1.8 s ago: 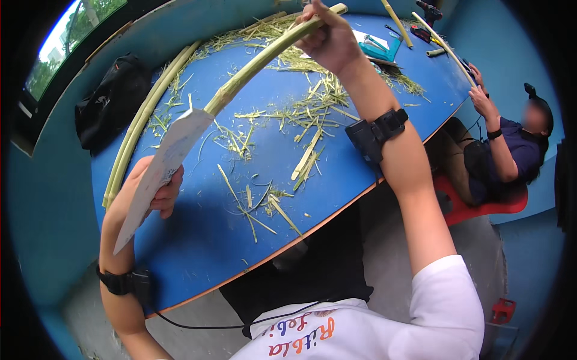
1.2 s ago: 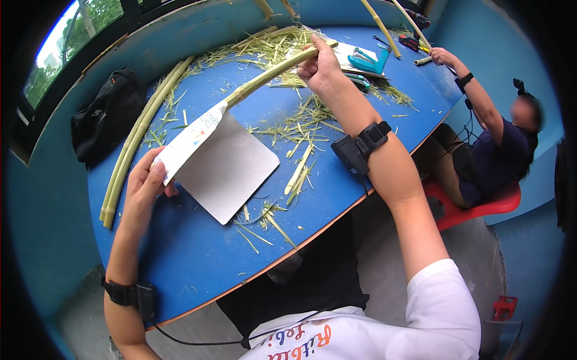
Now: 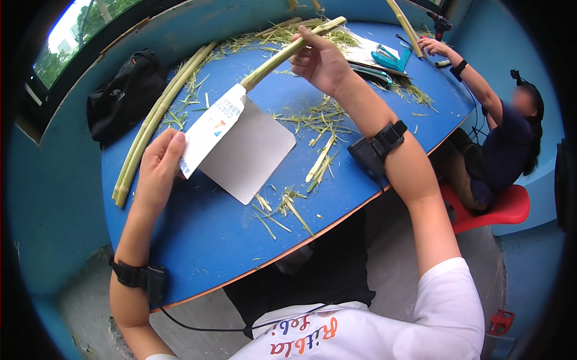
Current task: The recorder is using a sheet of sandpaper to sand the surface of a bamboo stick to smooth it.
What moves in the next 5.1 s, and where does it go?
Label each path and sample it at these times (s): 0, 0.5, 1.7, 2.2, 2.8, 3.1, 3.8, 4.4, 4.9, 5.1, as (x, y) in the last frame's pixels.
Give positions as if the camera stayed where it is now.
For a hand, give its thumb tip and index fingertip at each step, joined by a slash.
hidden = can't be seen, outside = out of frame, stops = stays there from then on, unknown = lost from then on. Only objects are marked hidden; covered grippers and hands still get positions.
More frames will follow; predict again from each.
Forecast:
peeled green bamboo stick: (254, 77) (253, 88) (279, 96) (272, 93) (277, 95) (269, 92) (268, 93) (265, 82) (277, 84) (272, 86)
white sandpaper sheet: (237, 146) (257, 156) (257, 169) (257, 165) (228, 145) (245, 162) (200, 148) (226, 160) (215, 165) (226, 166)
left hand: (184, 133)/(191, 149) (245, 116)/(233, 137) (252, 115)/(247, 144) (259, 118)/(229, 130) (247, 108)/(240, 145) (240, 110)/(216, 123) (225, 107)/(219, 146) (223, 98)/(203, 119) (224, 106)/(231, 141) (220, 103)/(220, 133)
right hand: (308, 26)/(300, 43) (294, 34)/(284, 50) (371, 28)/(372, 42) (354, 36)/(357, 49) (390, 23)/(389, 41) (374, 44)/(373, 52) (391, 19)/(386, 40) (371, 37)/(371, 48) (389, 21)/(386, 41) (366, 29)/(364, 44)

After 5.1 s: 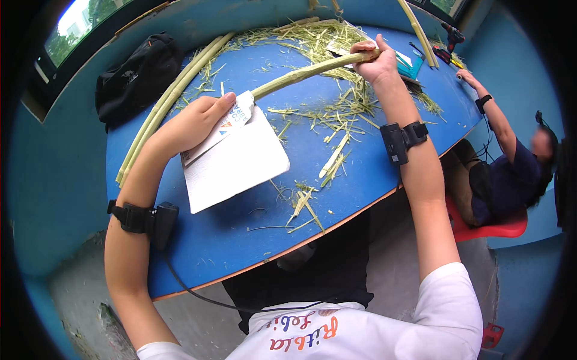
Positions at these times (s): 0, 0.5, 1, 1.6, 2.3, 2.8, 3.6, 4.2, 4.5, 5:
peeled green bamboo stick: (287, 80) (283, 81) (295, 82) (297, 81) (295, 73) (284, 73) (285, 94) (269, 96) (294, 90) (295, 84)
white sandpaper sheet: (234, 155) (241, 154) (235, 147) (239, 160) (245, 155) (243, 148) (246, 132) (245, 139) (259, 130) (253, 137)
left hand: (235, 91)/(231, 121) (243, 96)/(224, 119) (249, 97)/(242, 131) (249, 93)/(250, 133) (251, 89)/(237, 115) (244, 83)/(232, 114) (251, 100)/(253, 136) (256, 98)/(249, 134) (270, 98)/(264, 134) (269, 100)/(270, 136)
right hand: (383, 33)/(380, 47) (376, 44)/(373, 53) (401, 24)/(395, 40) (396, 21)/(393, 38) (386, 32)/(384, 47) (369, 31)/(364, 39) (372, 30)/(365, 41) (309, 42)/(321, 60) (357, 29)/(365, 47) (364, 12)/(365, 27)

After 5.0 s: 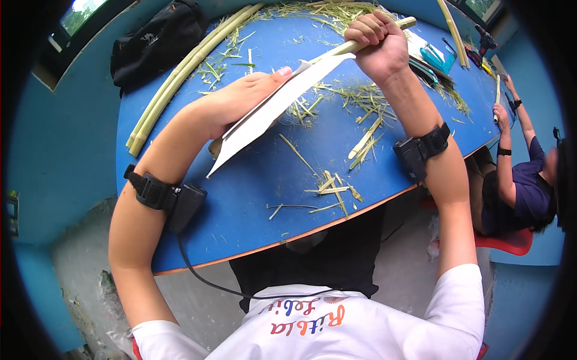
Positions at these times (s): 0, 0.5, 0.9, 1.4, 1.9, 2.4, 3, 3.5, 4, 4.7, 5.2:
peeled green bamboo stick: (320, 59) (286, 38) (206, 34) (230, 68) (223, 63) (243, 54) (237, 45) (231, 42) (295, 47) (273, 39) (268, 46)
white sandpaper sheet: (272, 106) (314, 93) (265, 32) (213, 21) (133, 21) (211, 10) (217, 7) (178, 17) (241, 23) (218, 34) (210, 43)
left hand: (292, 72)/(290, 107) (269, 48)/(293, 74) (229, 41)/(252, 39) (182, 39)/(204, 34) (120, 38)/(145, 34) (170, 25)/(191, 14) (169, 16)/(198, 14) (135, 27)/(159, 21) (241, 41)/(243, 44) (203, 37)/(208, 40) (208, 44)/(207, 48)
right hand: (395, 0)/(395, 15) (318, 27)/(305, 26) (280, 86)/(270, 81) (271, 90)/(268, 99) (280, 79)/(292, 102) (285, 74)/(300, 99) (279, 67)/(295, 83) (290, 56)/(300, 81) (330, 52)/(341, 52) (351, 44)/(354, 42) (352, 53)/(367, 55)

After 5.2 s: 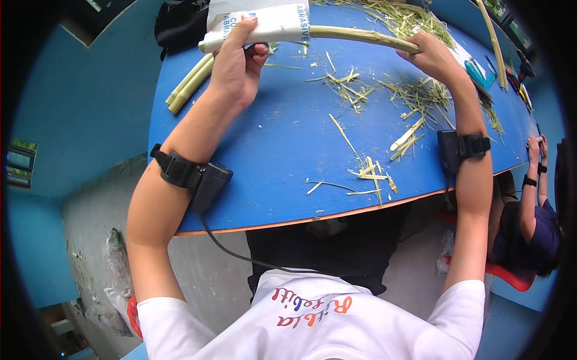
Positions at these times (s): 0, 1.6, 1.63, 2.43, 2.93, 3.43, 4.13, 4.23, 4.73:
peeled green bamboo stick: (317, 31) (309, 22) (302, 25) (335, 42) (349, 46) (349, 46) (349, 46) (349, 46) (386, 48)
white sandpaper sheet: (260, 20) (242, 22) (235, 26) (177, 18) (285, 23) (304, 4) (295, 31) (285, 38) (291, 41)
left hand: (258, 20)/(255, 24) (240, 15)/(245, 17) (237, 16)/(242, 18) (150, 8)/(163, 11) (242, 7)/(253, 13) (273, 10)/(273, 13) (279, 46)/(288, 39) (290, 52)/(294, 43) (258, 43)/(255, 35)
right hand: (399, 53)/(414, 58) (402, 45)/(410, 46) (399, 45)/(408, 47) (404, 63)/(412, 58) (381, 0)/(370, 2) outside (301, 41)/(304, 23) (297, 53)/(300, 33) (316, 50)/(314, 41)

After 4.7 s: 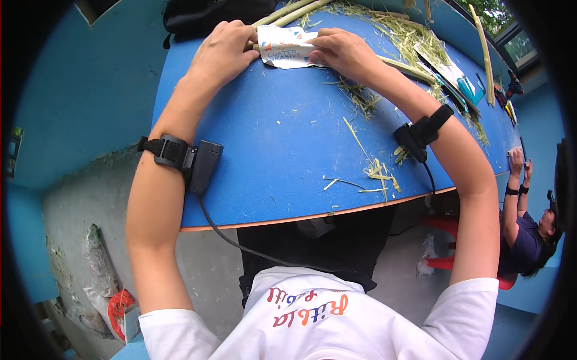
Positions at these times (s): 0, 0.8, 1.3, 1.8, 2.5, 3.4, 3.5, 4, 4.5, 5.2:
peeled green bamboo stick: (383, 60) (321, 39) (378, 57) (337, 58) (334, 56) (335, 54) (333, 55) (326, 59) (331, 57) (336, 58)
white sandpaper sheet: (288, 47) (357, 42) (287, 53) (332, 54) (359, 53) (313, 51) (310, 50) (351, 57) (357, 55) (340, 56)
left hand: (256, 47)/(253, 39) (253, 48)/(242, 45) (255, 57)/(244, 52) (257, 60)/(246, 55) (249, 62)/(239, 57) (241, 63)/(231, 61) (238, 63)/(229, 61) (244, 64)/(236, 59) (246, 61)/(236, 57) unknown
right hand: (313, 56)/(312, 47) (371, 43)/(372, 43) (315, 51)/(317, 48) (355, 58)/(358, 59) (389, 56)/(393, 59) (353, 43)/(357, 40) (336, 56)/(340, 50) (371, 64)/(372, 63) (378, 64)/(379, 63) (363, 63)/(363, 61)

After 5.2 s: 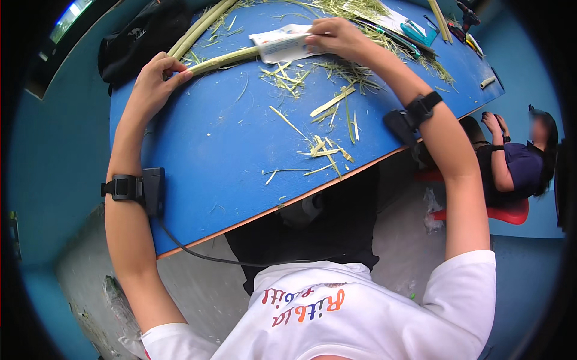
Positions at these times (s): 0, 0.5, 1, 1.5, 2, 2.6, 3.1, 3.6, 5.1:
white sandpaper sheet: (284, 44) (265, 48) (333, 41) (253, 53) (261, 51) (322, 42) (267, 50) (256, 53) (295, 51)
right hand: (308, 44)/(308, 42) (288, 47)/(291, 43) (349, 42)/(355, 46) (279, 46)/(280, 43) (283, 50)/(286, 49) (342, 45)/(342, 44) (293, 50)/(295, 46) (284, 51)/(286, 47) (319, 54)/(323, 50)

